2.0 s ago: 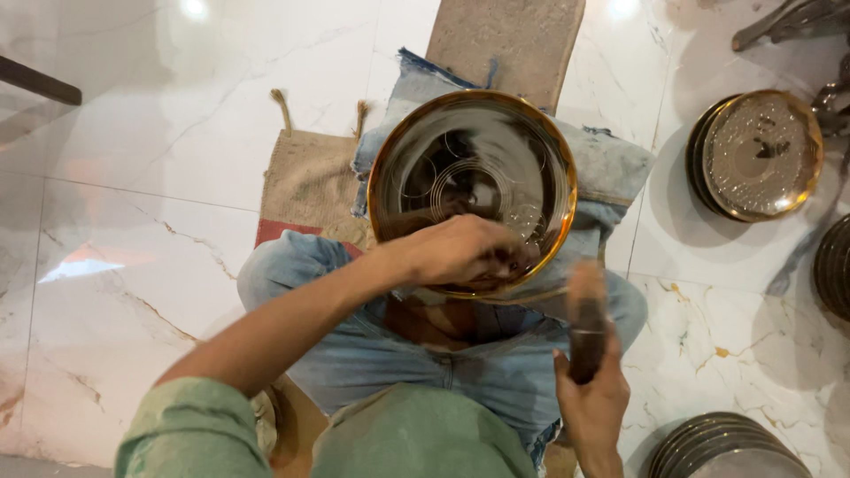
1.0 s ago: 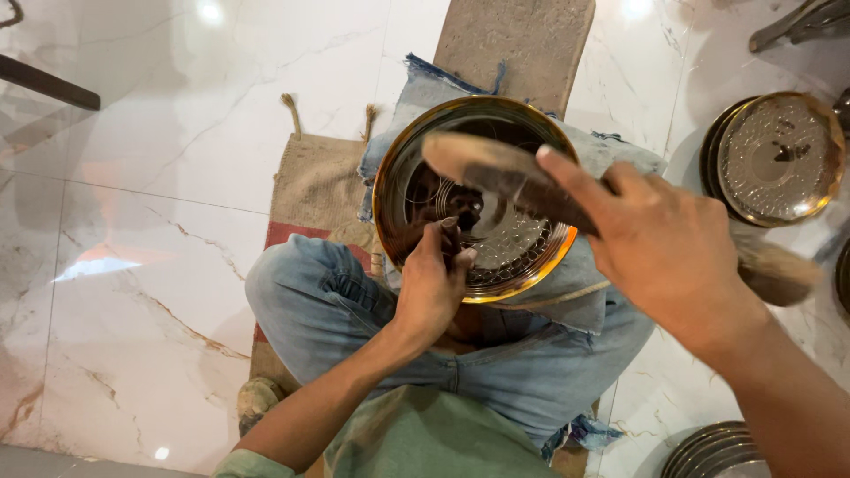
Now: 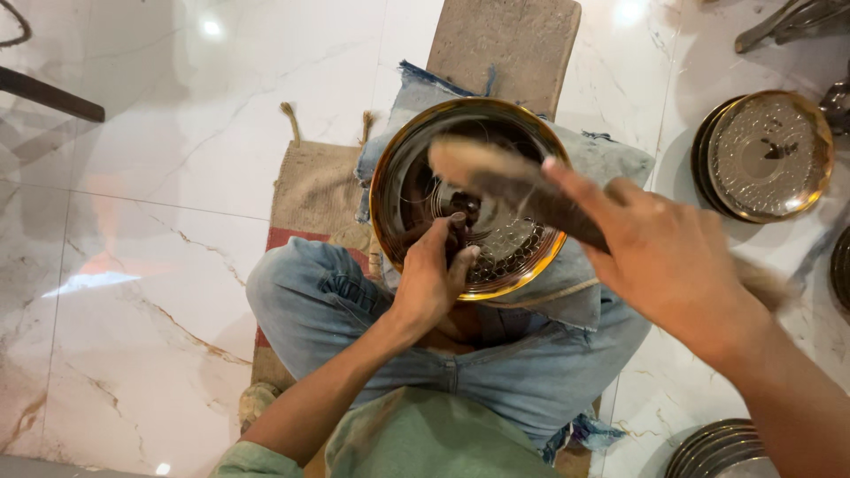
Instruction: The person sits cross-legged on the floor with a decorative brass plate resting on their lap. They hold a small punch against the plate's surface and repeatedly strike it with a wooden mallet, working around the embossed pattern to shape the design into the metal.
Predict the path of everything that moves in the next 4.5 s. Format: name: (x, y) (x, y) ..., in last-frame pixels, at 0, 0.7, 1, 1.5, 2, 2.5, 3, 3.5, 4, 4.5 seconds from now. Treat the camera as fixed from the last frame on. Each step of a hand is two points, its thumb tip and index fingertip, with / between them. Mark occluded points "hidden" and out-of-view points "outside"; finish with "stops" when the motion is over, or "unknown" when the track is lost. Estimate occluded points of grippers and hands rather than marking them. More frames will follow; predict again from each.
wooden mallet stick: (598, 219) (561, 247) (641, 229) (525, 176) (549, 210) (549, 201) (625, 264) (594, 266) (603, 228) (582, 186)
small metal punch: (457, 224) (397, 199) (407, 223) (407, 233) (416, 241) (424, 236) (473, 233) (425, 209) (455, 227) (465, 234)
left hand: (473, 251)/(461, 226) (426, 194)/(410, 183) (433, 231)/(413, 209) (427, 245)/(407, 220) (435, 247)/(416, 228) (445, 247)/(429, 237) (476, 256)/(477, 231) (441, 220)/(432, 188) (478, 244)/(464, 212) (484, 251)/(469, 226)
right hand: (588, 250)/(561, 169) (529, 278)/(584, 232) (587, 254)/(635, 236) (528, 222)/(551, 133) (558, 209)/(500, 157) (555, 215)/(496, 153) (623, 292)/(602, 217) (555, 300)/(610, 258) (566, 262)/(619, 221) (582, 228)/(608, 144)

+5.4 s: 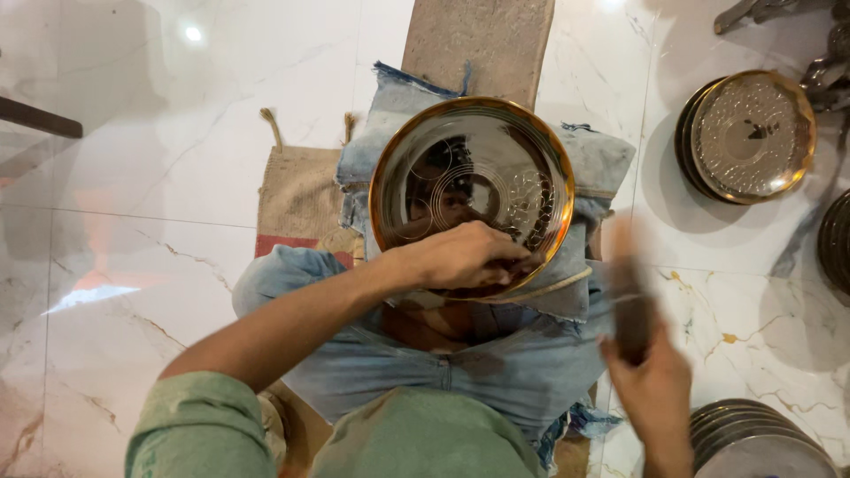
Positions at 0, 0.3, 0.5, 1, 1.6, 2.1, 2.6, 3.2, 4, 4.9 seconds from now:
wooden mallet stick: (631, 308) (612, 383) (604, 394) (615, 386) (579, 335) (608, 264) (611, 242) (606, 338) (571, 335) (683, 234)
small metal punch: (522, 263) (523, 301) (515, 307) (519, 286) (510, 246) (455, 222) (475, 224) (510, 268) (511, 264) (445, 229)
left hand: (502, 282)/(526, 259) (494, 304)/(523, 304) (492, 312)/(522, 313) (493, 298)/(532, 289) (497, 265)/(526, 246) (465, 245)/(455, 209) (473, 251)/(481, 219) (487, 286)/(515, 265) (488, 279)/(521, 258) (474, 242)/(454, 219)
right hand: (602, 338)/(647, 306) (567, 373)/(629, 370) (560, 381)/(626, 384) (561, 382)/(649, 369) (561, 371)/(606, 317) (600, 291)/(593, 221) (612, 270)/(579, 192) (564, 351)/(624, 321) (546, 355)/(597, 311) (606, 257)/(691, 224)

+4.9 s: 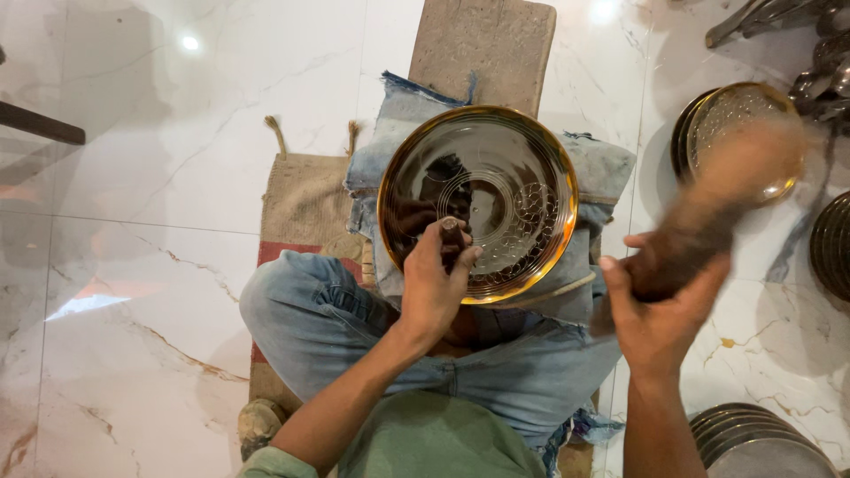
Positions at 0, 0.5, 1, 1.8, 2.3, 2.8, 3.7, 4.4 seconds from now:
wooden mallet stick: (684, 239) (551, 199) (612, 221) (632, 362) (600, 295) (632, 268) (630, 225) (604, 337)
small metal punch: (450, 235) (444, 235) (492, 228) (529, 274) (519, 246) (449, 223) (496, 225) (530, 255)
left hand: (478, 248)/(459, 225) (470, 244)/(451, 232) (496, 251)/(499, 220) (507, 284)/(542, 268) (503, 265)/(525, 236) (474, 235)/(455, 227) (479, 241)/(506, 213) (507, 269)/(545, 250)
right hand: (609, 262)/(692, 229) (572, 247)/(551, 154) (613, 254)/(630, 174) (584, 358)/(639, 345) (590, 320)/(619, 269) (618, 278)/(582, 209) (623, 261)/(659, 189) (563, 357)/(625, 328)

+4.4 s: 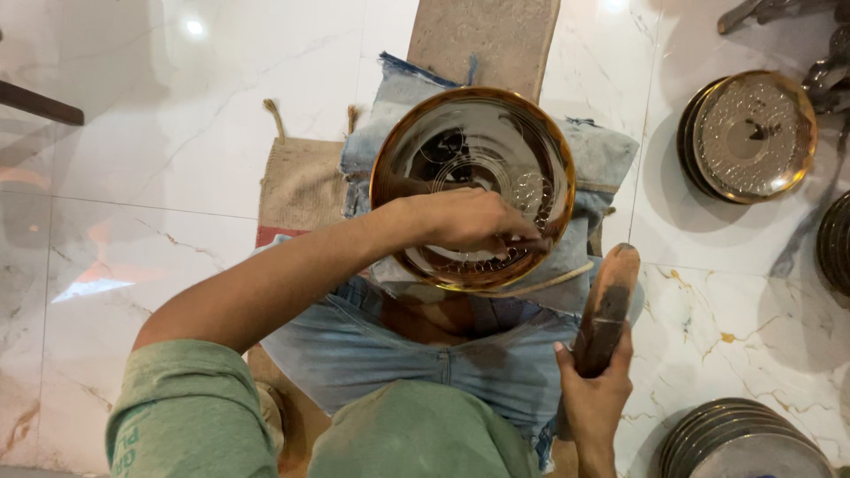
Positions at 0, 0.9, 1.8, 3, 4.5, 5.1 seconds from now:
wooden mallet stick: (602, 329) (608, 211) (590, 208) (611, 322) (635, 234) (614, 207)
small metal punch: (529, 244) (491, 211) (438, 224) (529, 224) (436, 206) (463, 199)
left hand: (505, 258)/(544, 239) (485, 231)/(494, 202) (462, 222)/(443, 211) (501, 243)/(531, 220) (460, 213)/(441, 202) (481, 213)/(470, 187)
right hand: (560, 348)/(624, 320) (613, 252)/(629, 184) (596, 205)/(508, 150) (566, 339)/(636, 314) (632, 236)/(585, 174) (627, 230)/(582, 163)

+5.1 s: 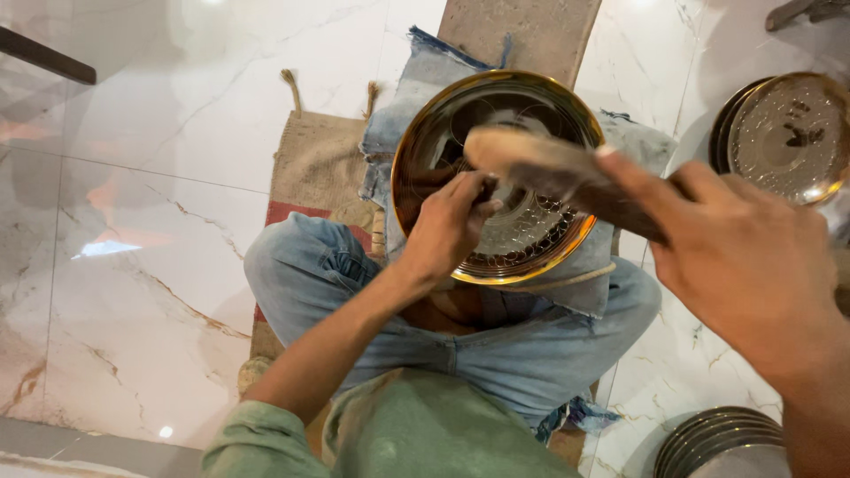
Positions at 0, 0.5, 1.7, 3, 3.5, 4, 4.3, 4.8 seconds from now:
wooden mallet stick: (644, 208) (734, 271) (612, 184) (623, 202) (659, 251) (642, 234) (695, 341) (674, 311)
small metal punch: (483, 189) (533, 199) (479, 183) (478, 186) (466, 191) (413, 195) (205, 234) (258, 316)
left hand: (500, 204)/(492, 176) (513, 220)/(538, 192) (491, 201)/(483, 170) (489, 202)/(482, 179) (481, 196)/(470, 183) (436, 194)/(425, 180) (235, 227)/(230, 222) (305, 299)/(253, 283)
right hand: (655, 233)/(615, 160) (647, 288)/(746, 257) (631, 233)/(624, 134) (623, 244)/(597, 136) (660, 262)/(602, 186) (593, 249)/(668, 228) (626, 321)/(708, 318) (620, 308)/(666, 301)

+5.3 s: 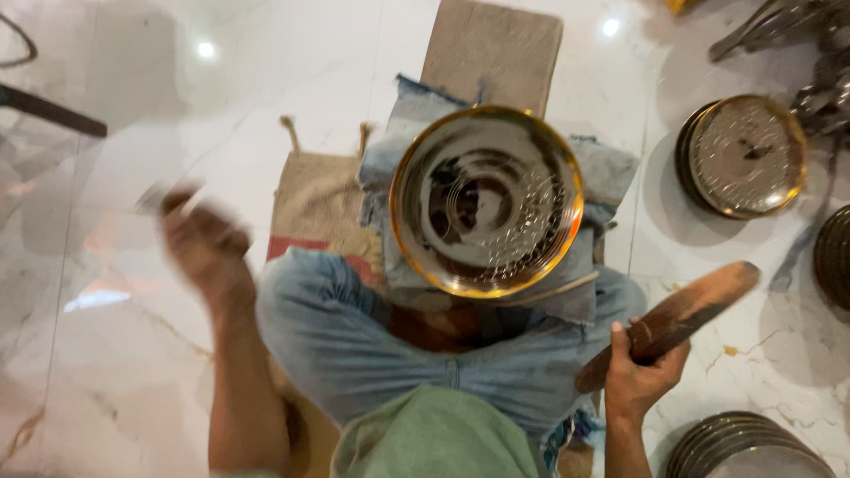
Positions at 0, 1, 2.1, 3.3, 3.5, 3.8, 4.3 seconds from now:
wooden mallet stick: (668, 325) (652, 316) (614, 289) (608, 248) (607, 261) (601, 318) (578, 302)
small metal punch: (179, 202) (526, 235) (516, 237) (477, 225) (506, 232) (520, 226) (523, 247)
left hand: (171, 194)/(193, 182) (504, 252)/(545, 224) (500, 256)/(528, 225) (484, 238)/(484, 211) (483, 247)/(517, 225) (497, 249)/(529, 222) (500, 257)/(536, 242)
right hand: (613, 324)/(659, 318) (592, 329)/(675, 297) (592, 331)/(651, 286) (606, 274)/(567, 193) (597, 292)/(638, 233) (564, 342)/(615, 309) (568, 332)/(608, 296)

